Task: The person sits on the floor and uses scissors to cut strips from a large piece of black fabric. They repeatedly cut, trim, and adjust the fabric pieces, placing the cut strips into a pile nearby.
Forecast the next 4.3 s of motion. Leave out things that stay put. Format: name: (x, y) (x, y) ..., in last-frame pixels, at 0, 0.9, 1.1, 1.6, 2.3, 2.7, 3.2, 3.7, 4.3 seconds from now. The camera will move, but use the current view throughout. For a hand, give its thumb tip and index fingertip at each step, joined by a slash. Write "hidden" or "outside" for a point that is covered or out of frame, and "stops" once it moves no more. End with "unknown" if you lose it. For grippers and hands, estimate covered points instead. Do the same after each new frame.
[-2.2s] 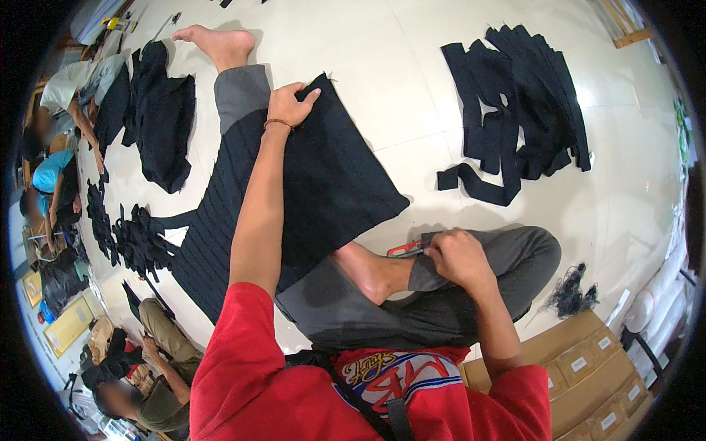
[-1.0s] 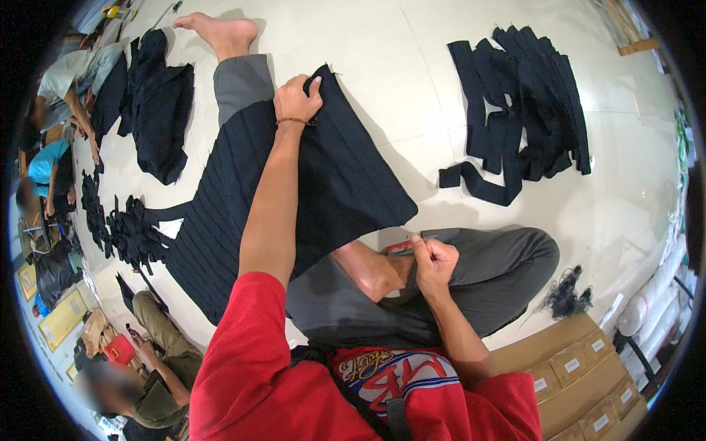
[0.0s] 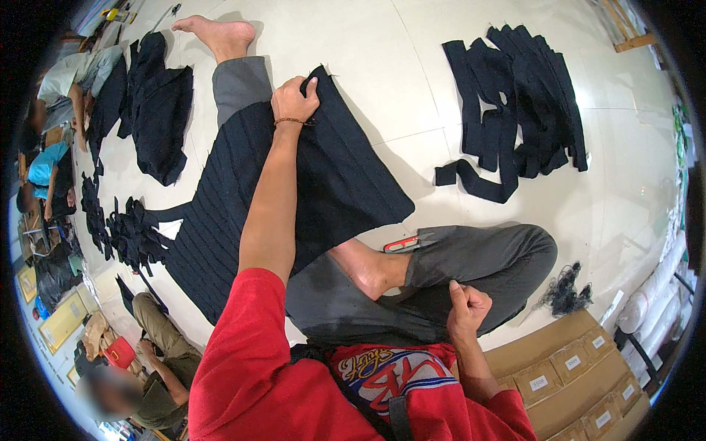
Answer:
right hand: (454, 283)/(464, 308) (474, 315)/(482, 338) (477, 318)/(485, 340) (485, 324)/(493, 347) (497, 340)/(505, 361) (500, 346)/(508, 366) (508, 354)/(515, 372) (511, 358)/(517, 376) (521, 360)/(526, 376)

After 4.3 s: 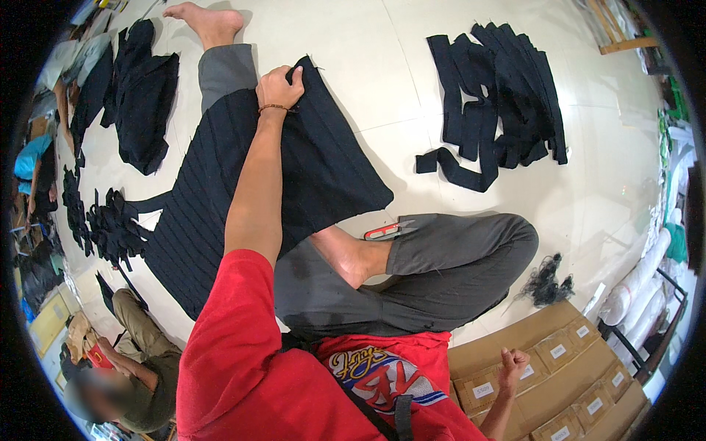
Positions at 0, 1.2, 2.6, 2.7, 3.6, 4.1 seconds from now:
large black fabric piece: (280, 192) (281, 180) (229, 190) (229, 190) (231, 189) (228, 195)
left hand: (300, 68)/(289, 72) (302, 75)/(285, 66) (289, 137)/(289, 130) (292, 135)/(291, 128) (292, 86)/(287, 68) (295, 82)/(292, 76)
right hand: (505, 349)/(511, 365) (612, 344)/(616, 335) (582, 274)/(585, 273) (578, 274)/(581, 273) (390, 175)/(395, 167) (363, 148)/(369, 136)

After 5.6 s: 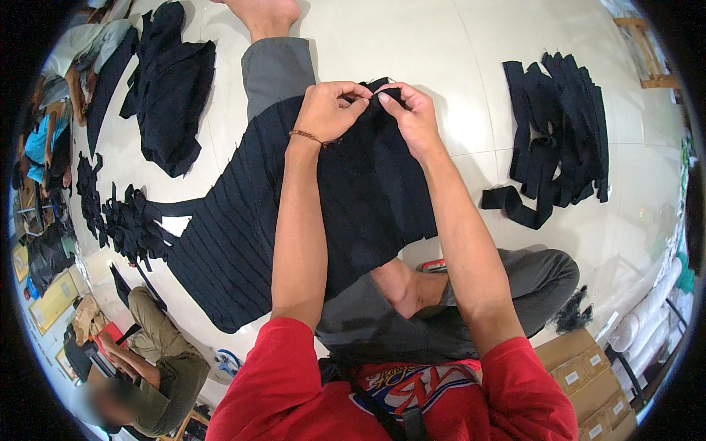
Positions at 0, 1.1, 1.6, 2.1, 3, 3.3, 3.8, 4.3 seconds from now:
large black fabric piece: (276, 209) (278, 212) (277, 211) (274, 211) (300, 210) (302, 208) stops
left hand: (366, 102)/(365, 97) (363, 91)/(358, 89) (350, 80)/(352, 82) (332, 72)/(334, 70) (297, 56)/(309, 50) (333, 67)/(311, 66) (344, 46)/(320, 65) (355, 57)/(332, 57)
right hand: (380, 97)/(378, 96) (377, 97)/(375, 90) (370, 109)/(371, 100) (371, 111)/(372, 100) (365, 114)/(370, 106) (355, 129)/(359, 119) (354, 140)/(356, 132) (361, 142)/(366, 138)

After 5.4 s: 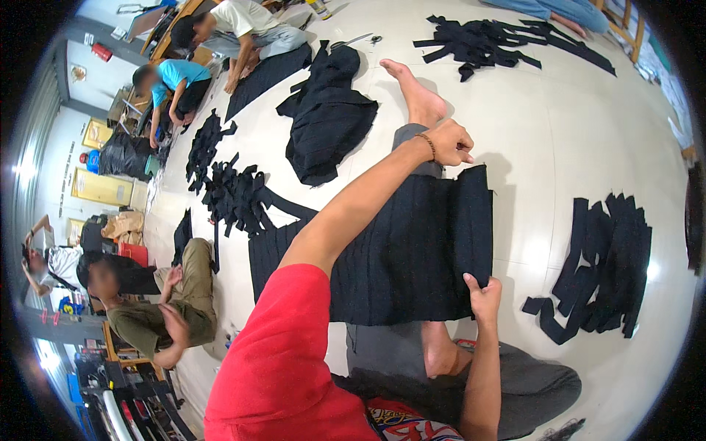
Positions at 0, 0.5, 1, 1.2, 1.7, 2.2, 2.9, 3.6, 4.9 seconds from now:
black fabric strip: (490, 237) (491, 234) (490, 233) (491, 234) (489, 237) (486, 254) (487, 283) (487, 283) (494, 257)
left hand: (468, 163)/(456, 154) (461, 142)/(456, 139) (453, 122)/(454, 118) (451, 109)/(451, 105) (429, 51)/(431, 48) outside (616, 332)/(610, 330) (445, 212)/(453, 206) (461, 281)/(460, 233)
right hand: (467, 275)/(470, 279) (468, 273)/(472, 276) (465, 275)/(470, 277) (466, 276)/(470, 277) (465, 278)/(470, 280) (464, 275)/(471, 275) (602, 327)/(625, 296) outside (479, 263)/(501, 240)

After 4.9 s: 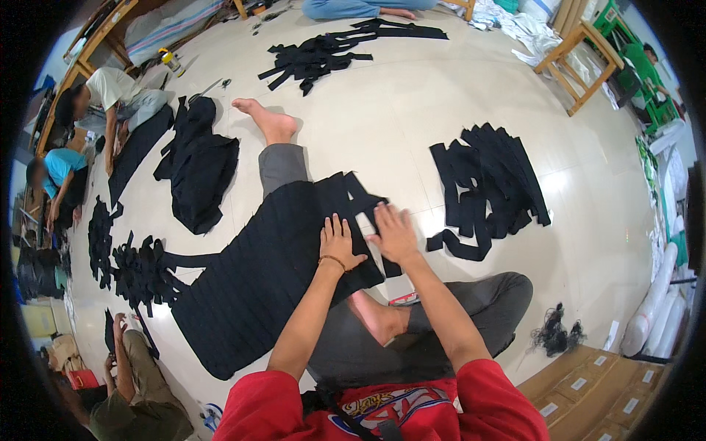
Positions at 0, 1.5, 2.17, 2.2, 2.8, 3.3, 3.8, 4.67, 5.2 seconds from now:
large black fabric piece: (274, 271) (268, 272) (266, 278) (266, 278) (263, 276) (264, 274) (264, 275) (262, 289) (267, 282)
red thread snips: (406, 299) (402, 298) (365, 202) (363, 203) (359, 223) (344, 194) (343, 191) (346, 195) (339, 191)
black fabric strip: (377, 220) (391, 215) stops
left hand: (364, 258)/(343, 220) (325, 221)/(319, 213) (332, 228)/(330, 225) (332, 228)/(330, 224) (332, 226)/(329, 221) (333, 226)/(330, 223) (332, 227)/(330, 224) (345, 222)/(338, 221) (341, 226)/(337, 225)
right hand: (370, 235)/(379, 208) (417, 295)/(413, 284) (362, 201)/(357, 198) (360, 201)/(357, 199) (369, 231)/(367, 222) (353, 188)/(345, 202) (350, 184)/(344, 197) (358, 178)/(354, 189) (351, 183)/(344, 195)

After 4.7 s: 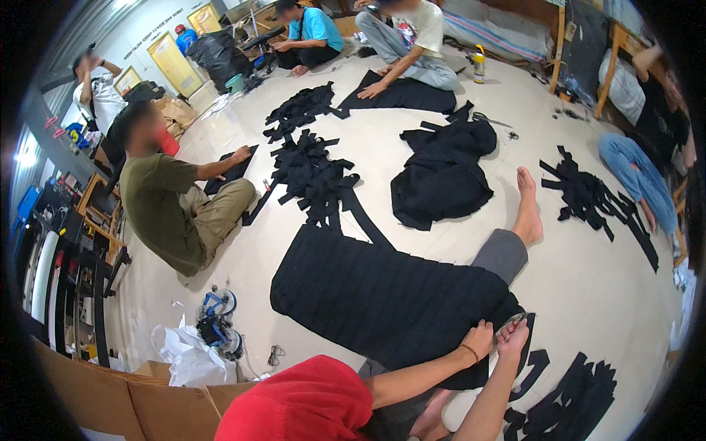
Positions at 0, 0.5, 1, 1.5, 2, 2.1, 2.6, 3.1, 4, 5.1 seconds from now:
large black fabric piece: (392, 306) (399, 308) (400, 307) (402, 306) (415, 308) (413, 308) (420, 315) (416, 313) (418, 321) (487, 252)
red thread snips: (513, 323) (511, 318) (508, 322) (511, 321) (544, 370) (546, 378) (493, 402) (485, 413) (474, 420) (474, 420)
black fabric strip: (533, 369) (533, 369) (533, 369) (525, 382) (534, 393) stops
left hand: (488, 336)/(486, 330) (483, 336)/(481, 331) (482, 334)/(481, 329) (483, 333)/(482, 328) (489, 346)/(493, 337) (488, 349)/(495, 340) (485, 364)/(495, 359) (447, 384)/(463, 375) (444, 402)/(443, 398) (373, 153)/(379, 151)
right hand: (527, 318)/(517, 323) (520, 316)/(508, 318) (520, 317)/(510, 321) (522, 318)/(511, 321) (543, 367)/(543, 362) (542, 377)/(541, 373) (489, 406)/(501, 398) (481, 417)/(486, 416) (495, 388)/(495, 385) (633, 379)/(636, 369)

